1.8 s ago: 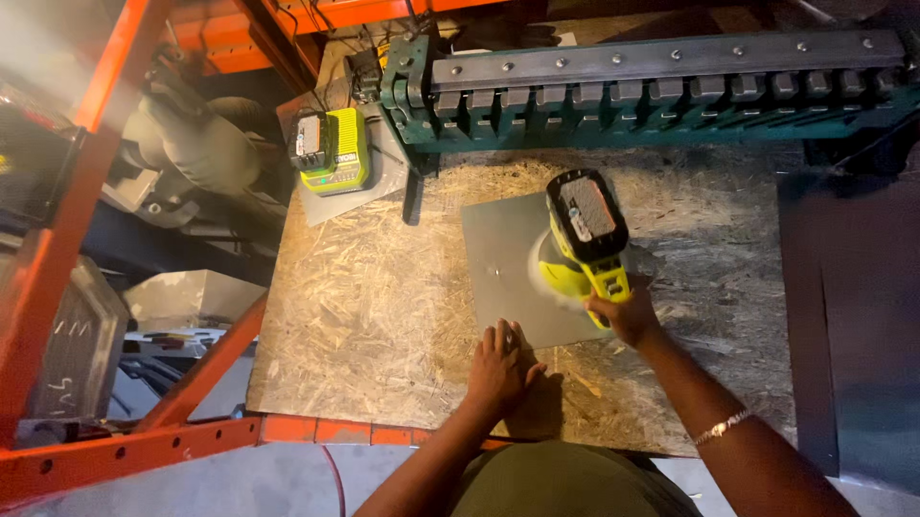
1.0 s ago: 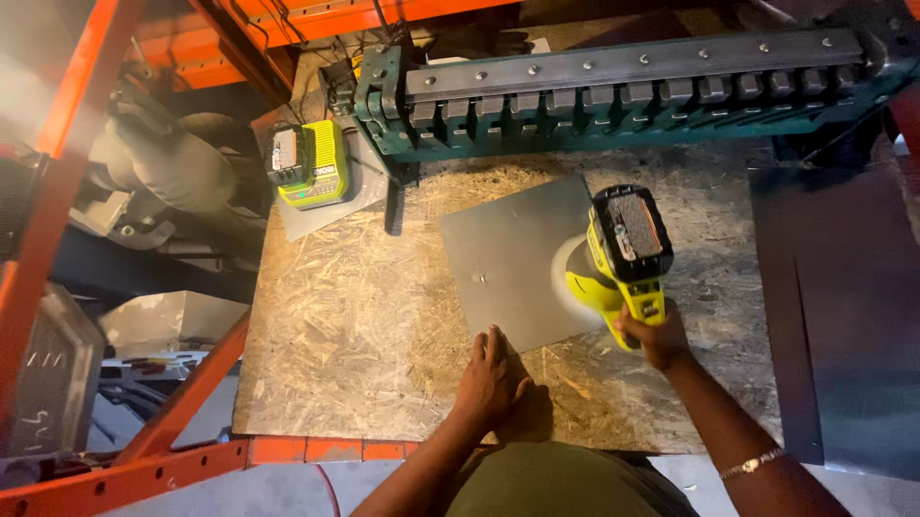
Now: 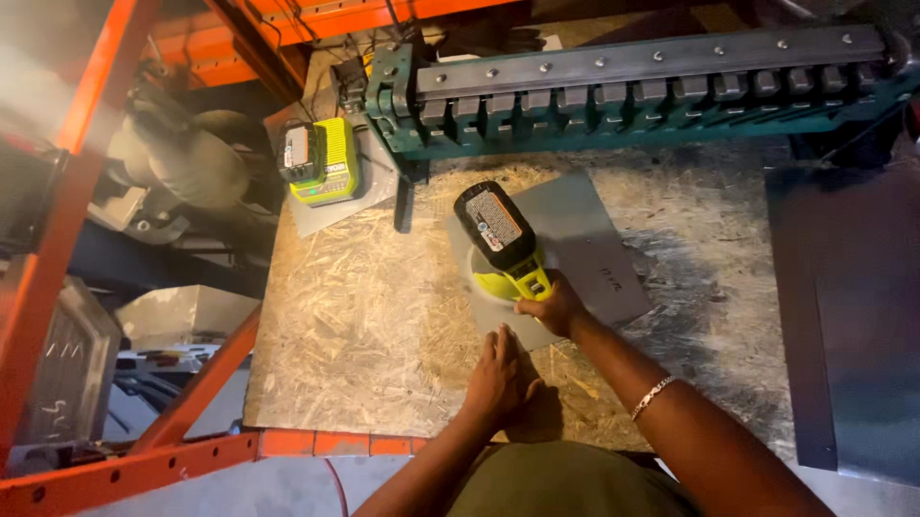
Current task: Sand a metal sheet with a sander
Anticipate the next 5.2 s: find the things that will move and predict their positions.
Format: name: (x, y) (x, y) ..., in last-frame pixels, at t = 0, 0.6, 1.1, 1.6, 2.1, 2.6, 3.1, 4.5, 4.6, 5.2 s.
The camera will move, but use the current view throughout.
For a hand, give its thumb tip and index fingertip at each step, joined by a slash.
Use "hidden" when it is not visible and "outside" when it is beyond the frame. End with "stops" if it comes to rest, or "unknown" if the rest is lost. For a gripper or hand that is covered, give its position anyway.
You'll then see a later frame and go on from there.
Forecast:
yellow-green cordless sander: (502, 248) (578, 229) (613, 256) (565, 265) (597, 250) (576, 263) (591, 237) (574, 219) (571, 219) (597, 290)
square gray metal sheet: (548, 264) (539, 264) (539, 263) (539, 266) (538, 265) (546, 263) (539, 273) (544, 282) (541, 291) (541, 291)
left hand: (542, 383)/(508, 332) (541, 381)/(506, 342) (543, 380)/(511, 342) (538, 380)/(509, 347) (545, 381)/(520, 338) (551, 394)/(529, 344) (600, 414)/(589, 365) (513, 346)/(496, 311) stops
right hand: (516, 306)/(517, 299) (577, 283)/(580, 278) (614, 316)/(621, 310) (572, 328)/(579, 324) (594, 309)/(599, 306) (580, 331)/(589, 328) (591, 295)/(601, 290) (570, 274)/(580, 276) (565, 276)/(575, 277) (596, 358)/(608, 352)

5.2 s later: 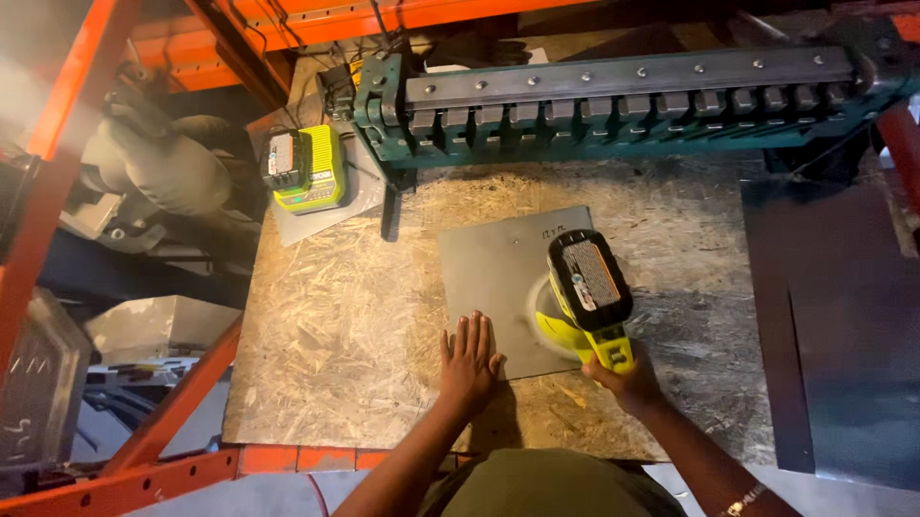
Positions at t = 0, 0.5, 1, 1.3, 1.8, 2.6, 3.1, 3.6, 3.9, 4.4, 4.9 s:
yellow-green cordless sander: (584, 300) (594, 266) (567, 216) (575, 221) (610, 247) (558, 223) (576, 232) (601, 283) (593, 313) (561, 322) (535, 251)
left hand: (500, 356)/(485, 320) (499, 357)/(485, 321) (500, 355)/(484, 321) (501, 357)/(486, 320) (497, 369)/(481, 331) (492, 374)/(480, 335) (496, 376)/(481, 336) (493, 370)/(481, 332) stops
right hand: (584, 367)/(595, 362) (591, 324)/(600, 321) (556, 270)/(563, 273) (562, 273)/(569, 273) (599, 303)/(607, 306) (554, 277)/(559, 279) (572, 290)/(579, 291) (601, 347)/(608, 342) (599, 385)/(606, 384) (573, 392)/(579, 385) (533, 310)/(543, 303)

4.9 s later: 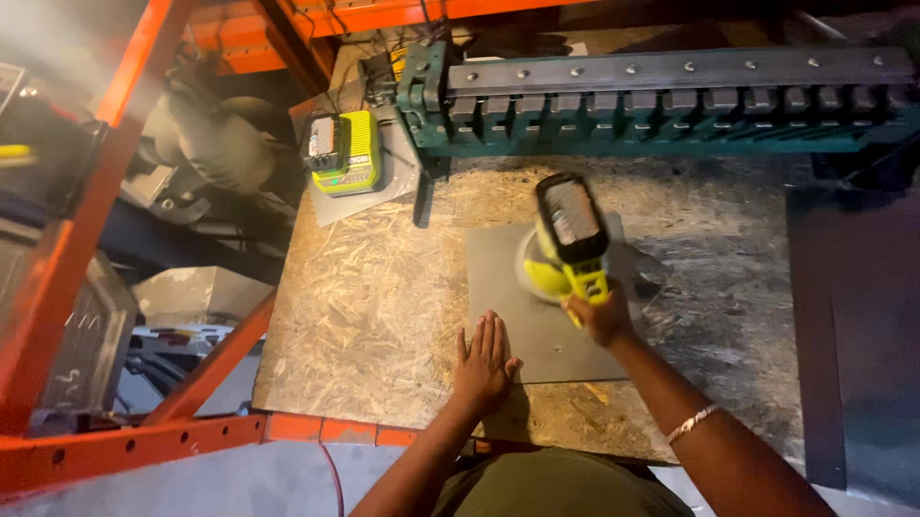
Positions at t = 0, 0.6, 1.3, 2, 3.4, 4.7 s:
yellow-green cordless sander: (566, 244) (620, 217) (582, 224) (625, 216) (624, 264) (619, 315)
right hand: (561, 303)/(571, 297) (607, 267)/(616, 269) (577, 280)/(584, 282) (614, 268)/(621, 266) (616, 321)/(626, 317) (625, 388)/(633, 375)

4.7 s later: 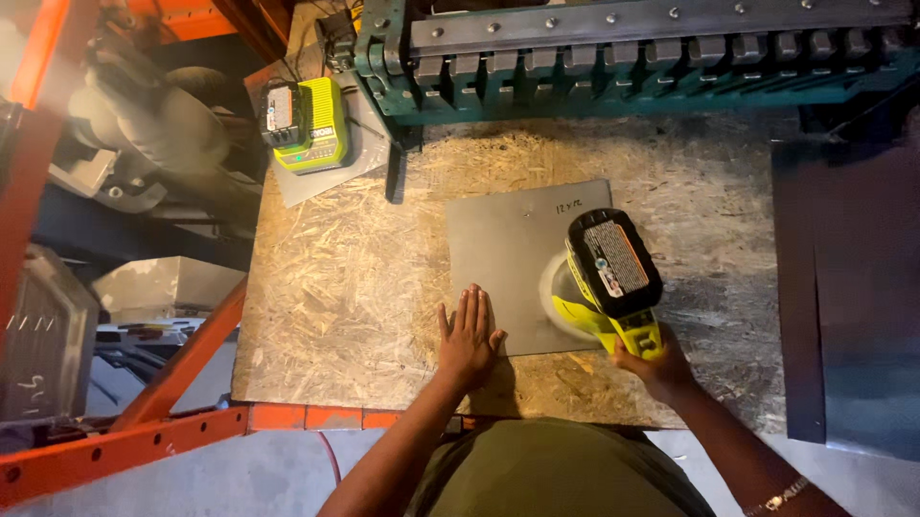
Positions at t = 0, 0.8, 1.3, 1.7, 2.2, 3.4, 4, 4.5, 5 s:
yellow-green cordless sander: (604, 284) (621, 295) (634, 294) (621, 300) (580, 289) (587, 243) (615, 251) (579, 236) (488, 212)
left hand: (504, 331)/(483, 295) (504, 333)/(483, 296) (503, 330)/(483, 294) (503, 331)/(483, 295) (503, 331)/(483, 295) (480, 344)/(479, 293) (542, 387)/(540, 328) (503, 359)/(514, 317) (482, 353)/(490, 325)
right hand: (611, 358)/(618, 344) (620, 371)/(627, 359) (629, 358)/(640, 349) (618, 375)/(627, 359) (587, 363)/(594, 355) (587, 306)/(595, 300) (608, 313)/(618, 301) (581, 299)/(591, 291) (504, 276)/(512, 259)

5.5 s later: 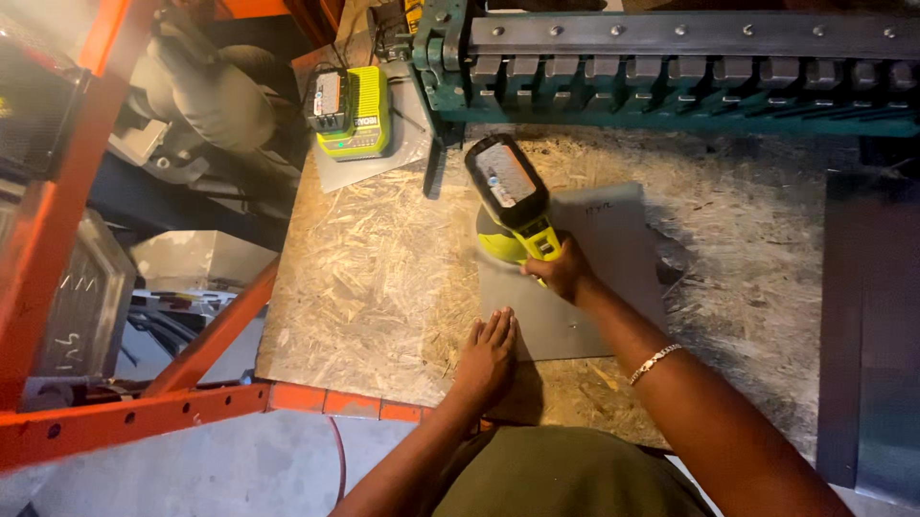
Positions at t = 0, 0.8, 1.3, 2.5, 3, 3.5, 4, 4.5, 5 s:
yellow-green cordless sander: (510, 207) (648, 191) (584, 207) (641, 210) (636, 228) (530, 234) (520, 229) (519, 234) (624, 228)
square gray metal sheet: (568, 273) (568, 273) (568, 273) (568, 273) (568, 273) (568, 273) (575, 263) (578, 262) (582, 260)
left hand: (509, 360)/(514, 322) (508, 357)/(517, 321) (519, 358)/(519, 321) (509, 359)/(519, 321) (507, 355)/(520, 318) (507, 353)/(520, 319) (525, 363)/(540, 338) (536, 371)/(545, 342) (549, 363)/(539, 326)
right hand: (522, 269)/(528, 261) (632, 241)/(642, 244) (580, 270)/(589, 263) (627, 268)/(637, 262) (625, 289)/(635, 284) (537, 302)/(544, 285) (528, 302)/(533, 287) (534, 299)/(543, 289) (620, 294)/(631, 282)

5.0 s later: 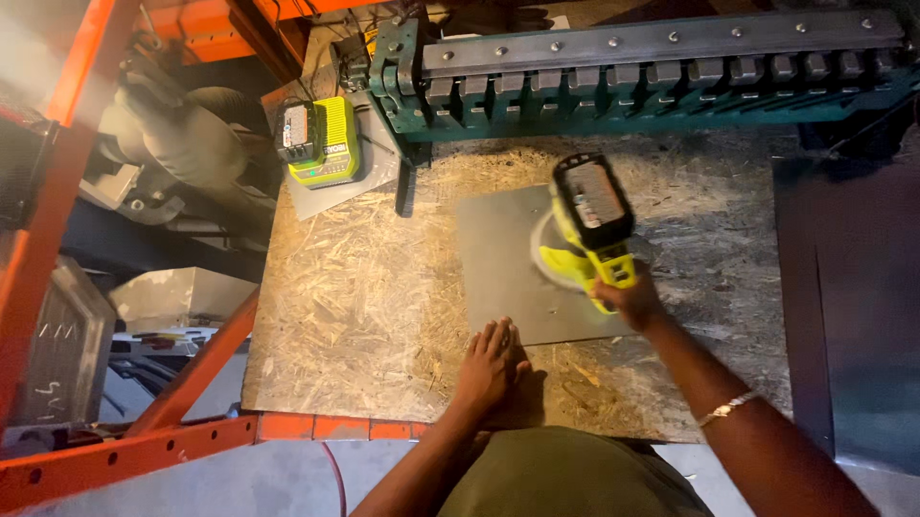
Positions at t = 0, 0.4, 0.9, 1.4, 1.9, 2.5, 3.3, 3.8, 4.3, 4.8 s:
yellow-green cordless sander: (586, 230) (634, 248) (572, 241) (489, 248) (509, 245) (590, 256) (642, 292) (567, 259) (574, 287) (600, 300)
left hand: (528, 366)/(516, 332) (529, 359)/(510, 324) (528, 364)/(512, 328) (533, 377)/(508, 333) (531, 376)/(506, 351) (529, 369)/(507, 344) (523, 370)/(506, 356) (520, 370)/(506, 361) (517, 368)/(501, 366) (516, 372)/(500, 369)
right hand: (590, 292)/(598, 280) (630, 310)/(638, 302) (576, 302)/(587, 292) (507, 313)/(510, 296) (516, 305)/(524, 287) (599, 317)/(605, 306) (636, 355)/(647, 343) (573, 325)/(584, 313) (588, 362)/(594, 342) (604, 372)/(609, 357)

